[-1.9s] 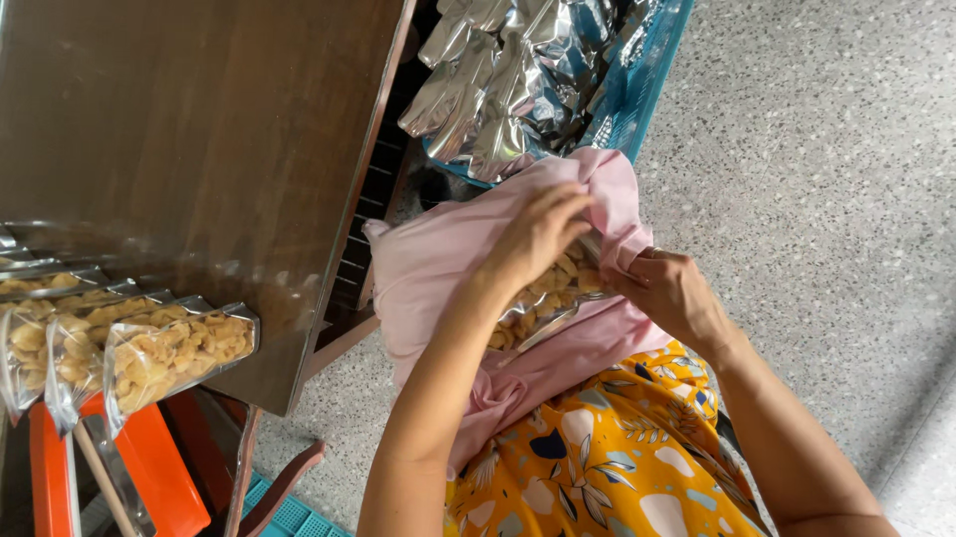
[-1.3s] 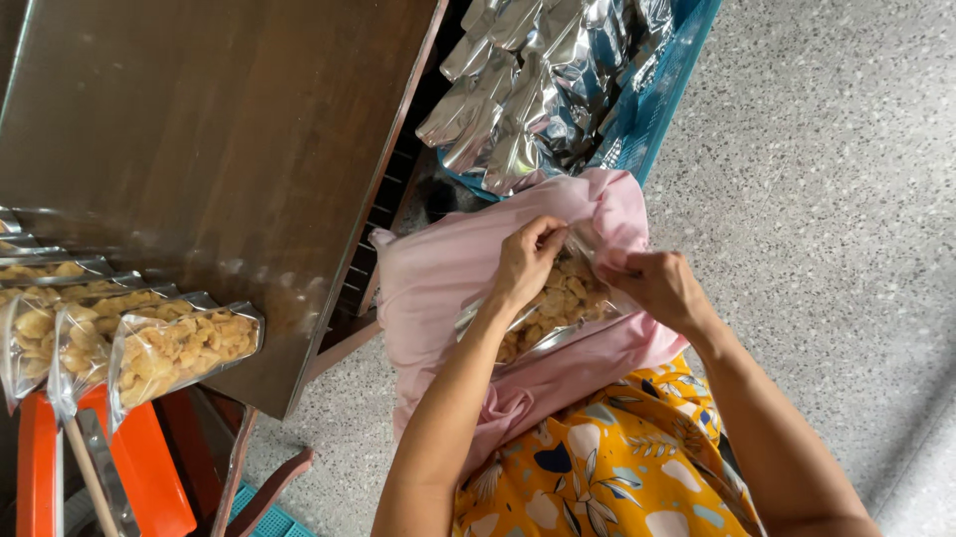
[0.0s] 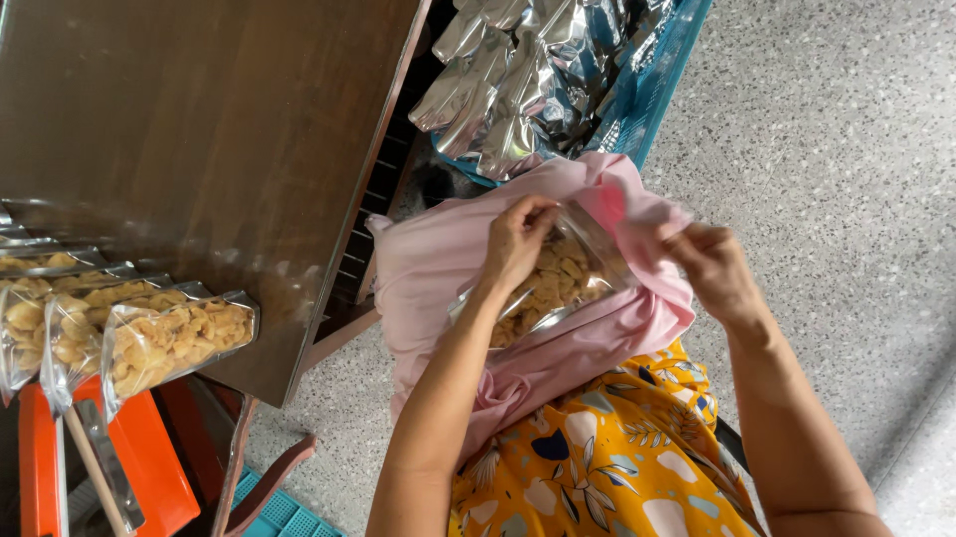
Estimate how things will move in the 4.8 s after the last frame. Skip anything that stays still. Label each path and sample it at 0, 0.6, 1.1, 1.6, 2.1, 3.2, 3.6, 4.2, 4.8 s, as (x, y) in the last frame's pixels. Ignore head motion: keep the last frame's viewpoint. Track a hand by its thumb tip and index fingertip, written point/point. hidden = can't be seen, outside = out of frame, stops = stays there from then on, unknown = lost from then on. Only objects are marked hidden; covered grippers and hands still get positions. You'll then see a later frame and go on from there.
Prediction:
left hand: (553, 211)/(556, 204) (571, 226)/(575, 215) (568, 213)/(565, 213) (605, 227)/(570, 204) (596, 236)/(579, 208) (574, 228)/(575, 218) stops
right hand: (649, 246)/(640, 260) (586, 225)/(593, 223) (665, 299)/(655, 291) (682, 263)/(672, 269) (611, 257)/(623, 240) (588, 240)/(597, 225) (596, 241)/(602, 233) (629, 282)/(647, 283) (607, 260)/(615, 251)

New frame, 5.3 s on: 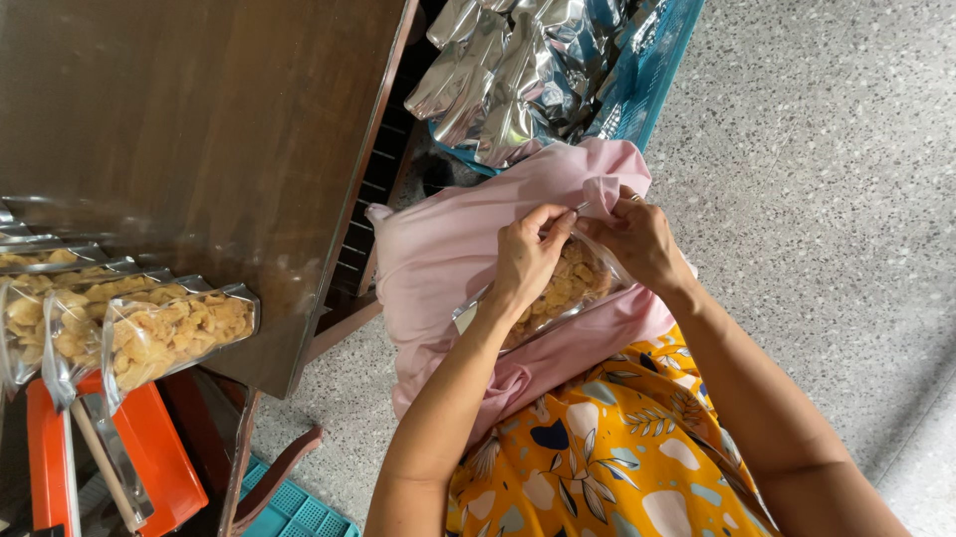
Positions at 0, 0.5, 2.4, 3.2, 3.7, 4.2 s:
pink cloth: (511, 277) (510, 277) (536, 268) (515, 284) (543, 275) (584, 255)
foil-backed snack pouch: (551, 283) (541, 278) outside outside stops
left hand: (572, 216)/(571, 213) (568, 207)/(565, 211) outside outside/(216, 1) (511, 136)/(493, 136) (460, 161)/(461, 167)
right hand: (585, 226)/(586, 215) (627, 277)/(624, 268) (606, 205)/(628, 195) (653, 162)/(645, 172) (764, 211)/(723, 216) (856, 213)/(782, 189)

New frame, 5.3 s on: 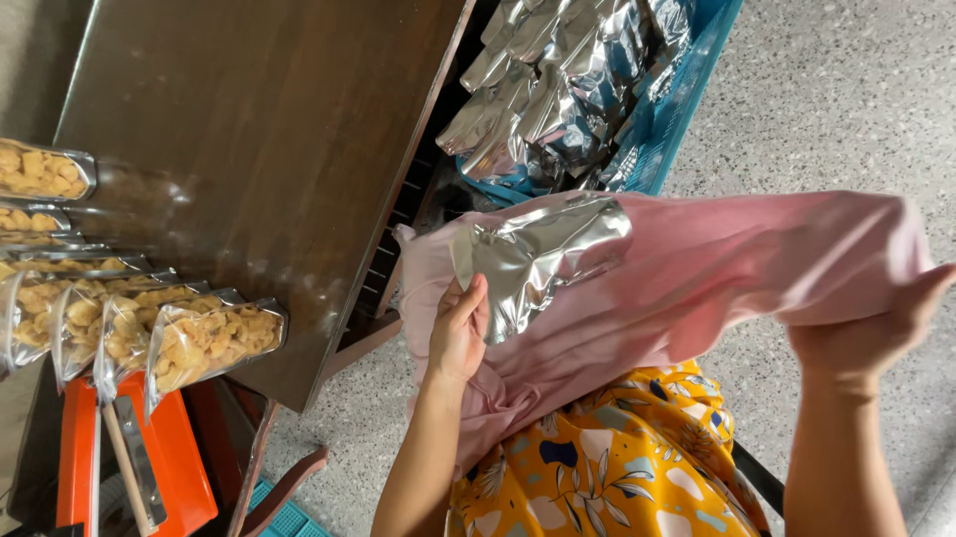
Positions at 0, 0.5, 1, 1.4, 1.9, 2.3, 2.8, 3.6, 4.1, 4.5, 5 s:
pink cloth: (612, 306) (550, 319) (550, 323) (556, 325) (575, 325) (559, 299) (559, 319) (560, 316) (633, 286) (555, 297) (544, 318)
foil-backed snack pouch: (541, 257) (531, 277) (538, 274) (546, 271) (552, 271) (528, 300) (552, 270) (552, 280) (590, 264) (550, 319) (552, 266)
left hand: (476, 282)/(476, 279) (485, 286)/(488, 285) (484, 288)/(489, 285) (498, 286)/(501, 279) (504, 291)/(506, 285) (501, 317)/(503, 305) (478, 309)/(477, 308) (493, 308)/(496, 303) (546, 338)/(557, 331) (529, 355)/(536, 347) (487, 306)/(477, 273)
right hand: (930, 283)/(851, 234) (567, 345)/(570, 330) (603, 333)/(593, 316) (630, 321)/(628, 307) (767, 283)/(736, 251) (567, 343)/(566, 284) (711, 215)/(680, 214) (616, 240)/(607, 232) (921, 273)/(870, 221) (536, 304)/(513, 276) (620, 203)/(606, 208)

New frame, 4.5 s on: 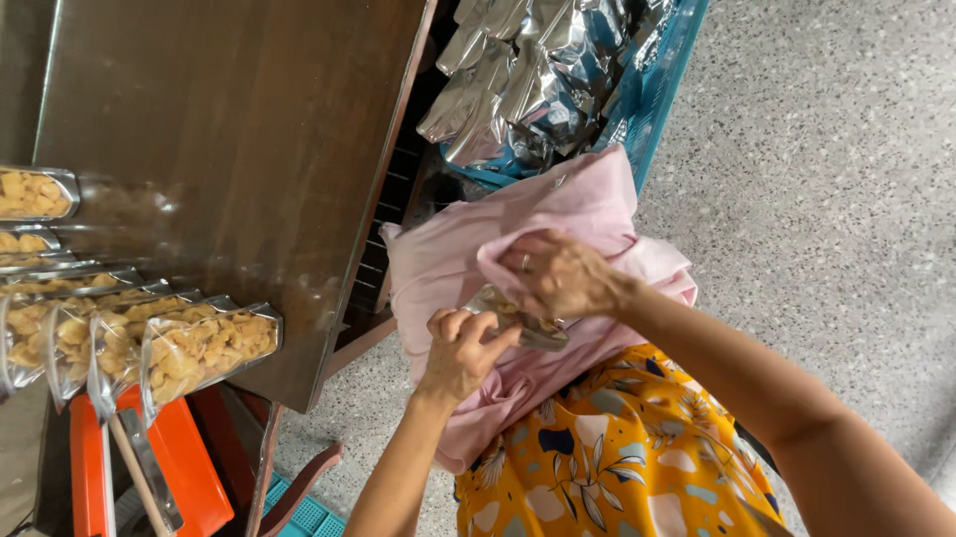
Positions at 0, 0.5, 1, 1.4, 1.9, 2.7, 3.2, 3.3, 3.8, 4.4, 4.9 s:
pink cloth: (530, 283) (524, 305) (532, 316) (506, 300) (512, 294) (514, 293) (513, 293) (514, 292) (518, 294) (523, 291) (539, 289)
foil-backed snack pouch: (530, 306) (525, 252) (527, 233) (538, 300) (552, 294) (540, 291) (547, 290) (546, 288) (550, 291) (549, 293) (551, 283)
left hand: (513, 343)/(519, 335) (463, 299)/(451, 266) (440, 217)/(445, 208) (565, 214)/(566, 213) (563, 237)/(566, 226) (550, 225)/(552, 216) (550, 217)/(550, 213) (550, 219)/(550, 216) (539, 221)/(539, 215) (536, 227)/(537, 217) (578, 221)/(539, 210)
right hand: (512, 293)/(485, 267) (588, 181)/(576, 188) (692, 161)/(650, 176) (611, 267)/(598, 267) (572, 216)/(581, 222) (588, 246)/(591, 247) (635, 282)/(633, 273) (624, 276)/(616, 264) (582, 240)/(600, 244) (555, 226)/(556, 213) (755, 240)/(725, 225)

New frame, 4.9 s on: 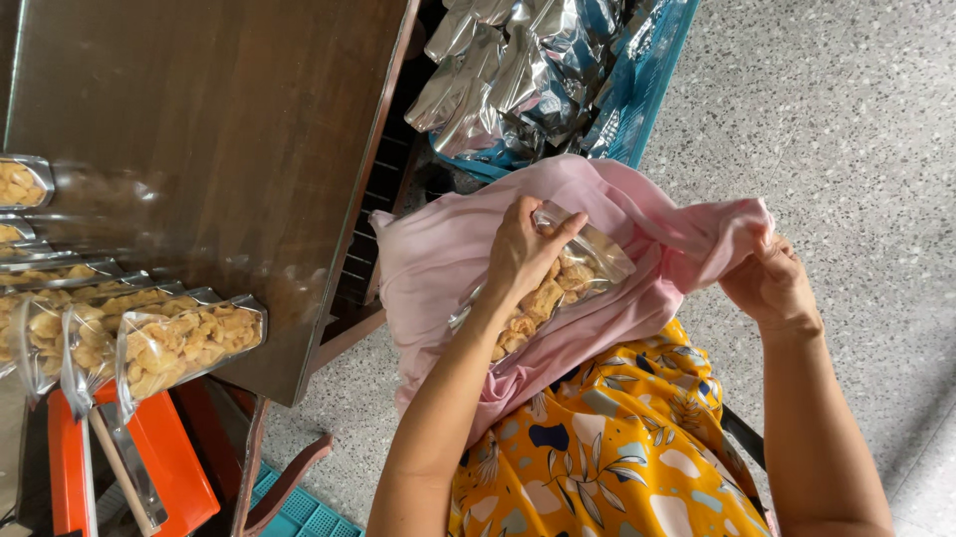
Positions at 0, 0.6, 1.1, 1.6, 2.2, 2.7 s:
pink cloth: (538, 286) (513, 285) stops
left hand: (580, 219)/(540, 206) (573, 229)/(548, 204) (570, 227)/(553, 198) (559, 225)/(562, 212) (562, 203)/(561, 207) (560, 202)/(560, 208)
right hand: (758, 245)/(728, 229) (605, 274)/(609, 253) (581, 233)/(594, 215) (577, 227)/(588, 216) (614, 253)/(621, 251) (587, 227)/(597, 225)

